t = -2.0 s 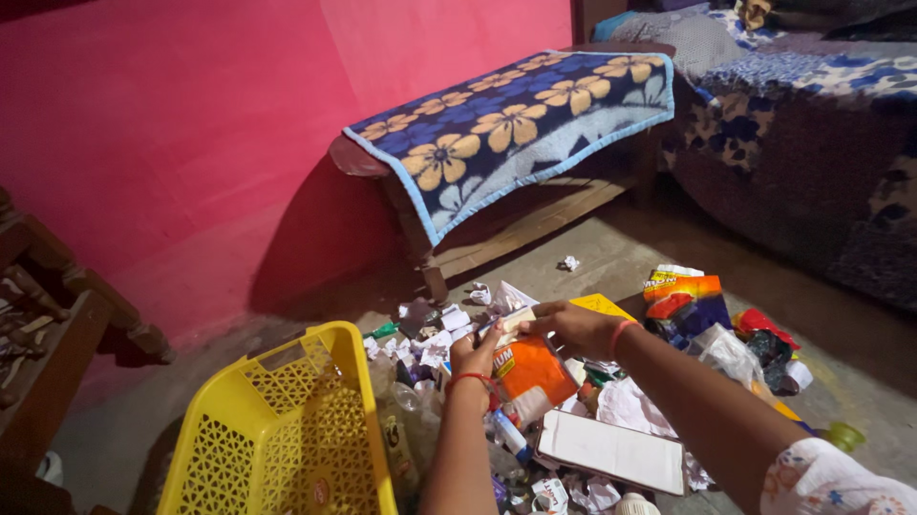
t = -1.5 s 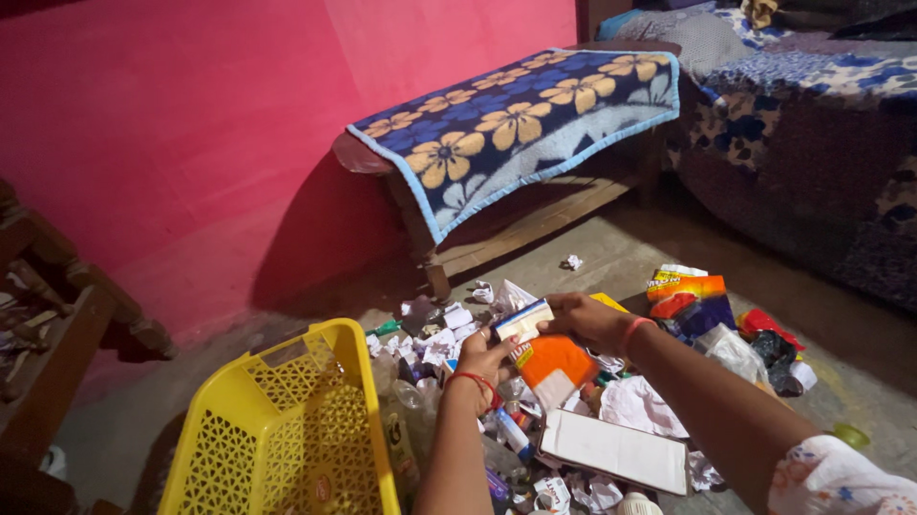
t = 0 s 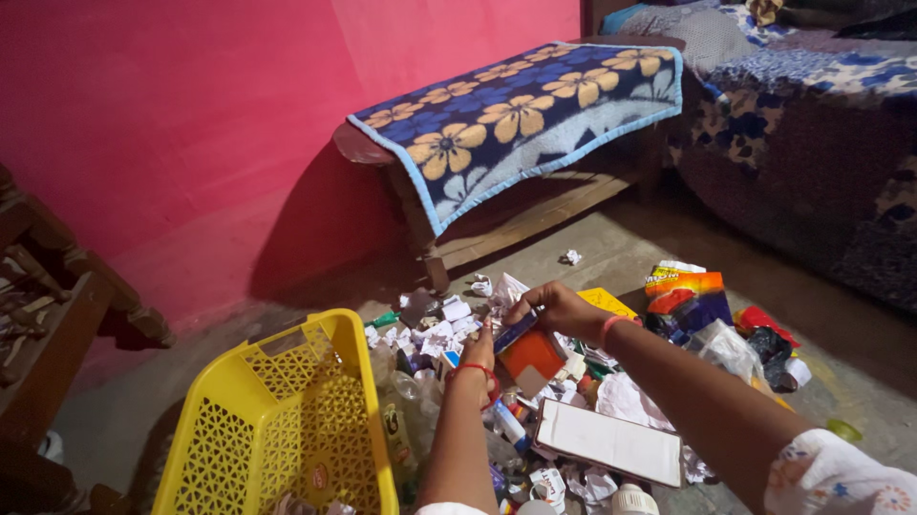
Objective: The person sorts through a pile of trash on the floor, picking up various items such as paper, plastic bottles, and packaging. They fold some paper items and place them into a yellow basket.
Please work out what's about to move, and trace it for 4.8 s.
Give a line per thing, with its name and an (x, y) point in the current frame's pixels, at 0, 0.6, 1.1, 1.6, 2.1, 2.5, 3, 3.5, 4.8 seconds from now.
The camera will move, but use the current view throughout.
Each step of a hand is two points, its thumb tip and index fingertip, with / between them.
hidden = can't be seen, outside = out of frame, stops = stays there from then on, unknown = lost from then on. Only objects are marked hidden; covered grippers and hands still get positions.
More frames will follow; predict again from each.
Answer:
orange and blue cardboard carton: (527, 353) (519, 344) (517, 332) (523, 313) (525, 325) (509, 312) (506, 325) (499, 338) (475, 329)
left hand: (486, 317)/(481, 334) (491, 314)/(482, 331) (513, 316)/(484, 319) (530, 343)/(508, 306) (523, 333)/(503, 314) (529, 326)/(475, 277) (499, 324)/(480, 317) (478, 317)/(474, 338) (456, 315)/(454, 335)
right hand: (525, 329)/(510, 324) (523, 313)/(518, 328) (528, 319)/(522, 322) (532, 300)/(526, 305) (529, 317)/(523, 313) (518, 303)/(508, 298) (515, 321)/(502, 318) (496, 304)/(498, 324) (478, 339)/(485, 336)

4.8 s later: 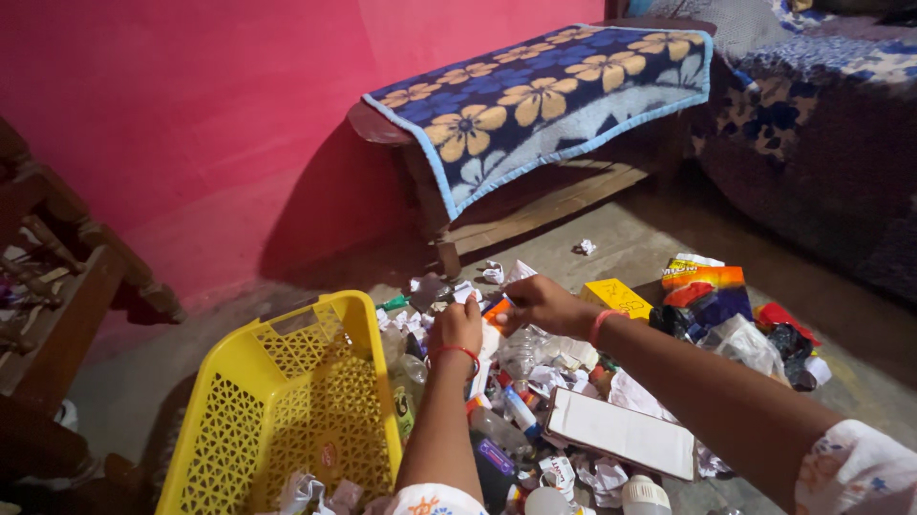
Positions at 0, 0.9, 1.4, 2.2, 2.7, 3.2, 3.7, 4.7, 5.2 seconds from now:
orange and blue cardboard carton: (491, 310) (425, 355) (318, 421) (316, 477) (334, 486) (344, 466) (350, 465) (332, 453) (302, 437)
left hand: (472, 296)/(468, 317) (426, 370)/(414, 345) (319, 422)/(322, 396) (312, 495)/(319, 478) outside/(344, 499) outside/(361, 493) outside/(359, 493) (333, 477)/(337, 456) (297, 432)/(304, 438)
right hand: (496, 320)/(502, 318) (453, 350)/(444, 334) (371, 399)/(358, 395) (345, 467)/(347, 457) (356, 475)/(365, 469) (356, 456)/(365, 450) (370, 480)/(366, 460) (363, 455)/(368, 436) (361, 440)/(348, 417)

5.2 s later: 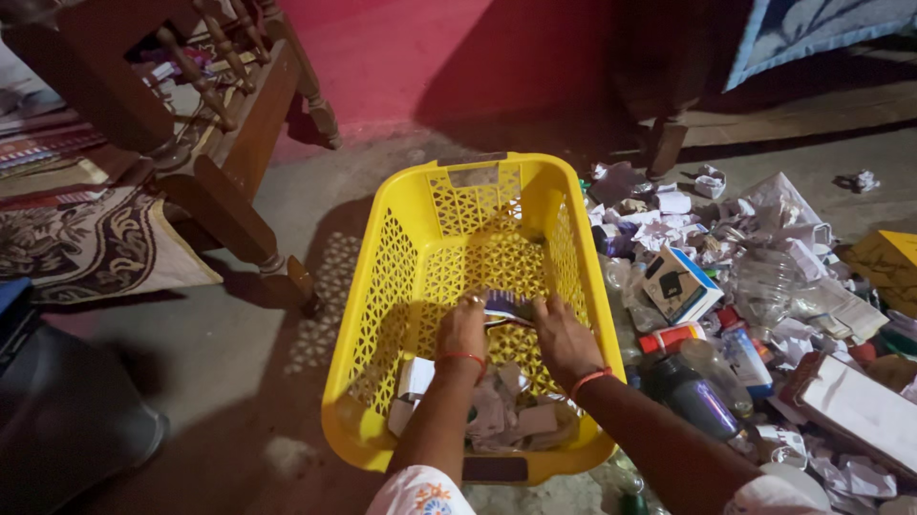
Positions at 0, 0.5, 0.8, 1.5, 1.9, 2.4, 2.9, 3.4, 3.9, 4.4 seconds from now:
orange and blue cardboard carton: (507, 309) (516, 363) (516, 368) (522, 375) (520, 382) (573, 378) stops
long flat white box: (861, 413) (861, 413) (861, 413) (861, 413) (861, 413) (861, 413) (861, 413) (864, 441) outside outside
left hand: (482, 299)/(481, 306) (488, 404)/(502, 371) (494, 395)/(502, 367) (502, 374)/(504, 355) (501, 374)/(506, 360) (577, 357)/(579, 340) (753, 398)/(746, 384) (751, 414)/(746, 401) (758, 401)/(753, 388) (757, 386)/(761, 357)
right hand: (547, 330)/(538, 302) (551, 397)/(518, 382) (557, 407)/(553, 401) (536, 371)/(535, 363) (527, 364)/(528, 362) (609, 337)/(597, 331) (788, 384)/(772, 372) (838, 466)/(846, 388) outside (816, 435)/(807, 380)

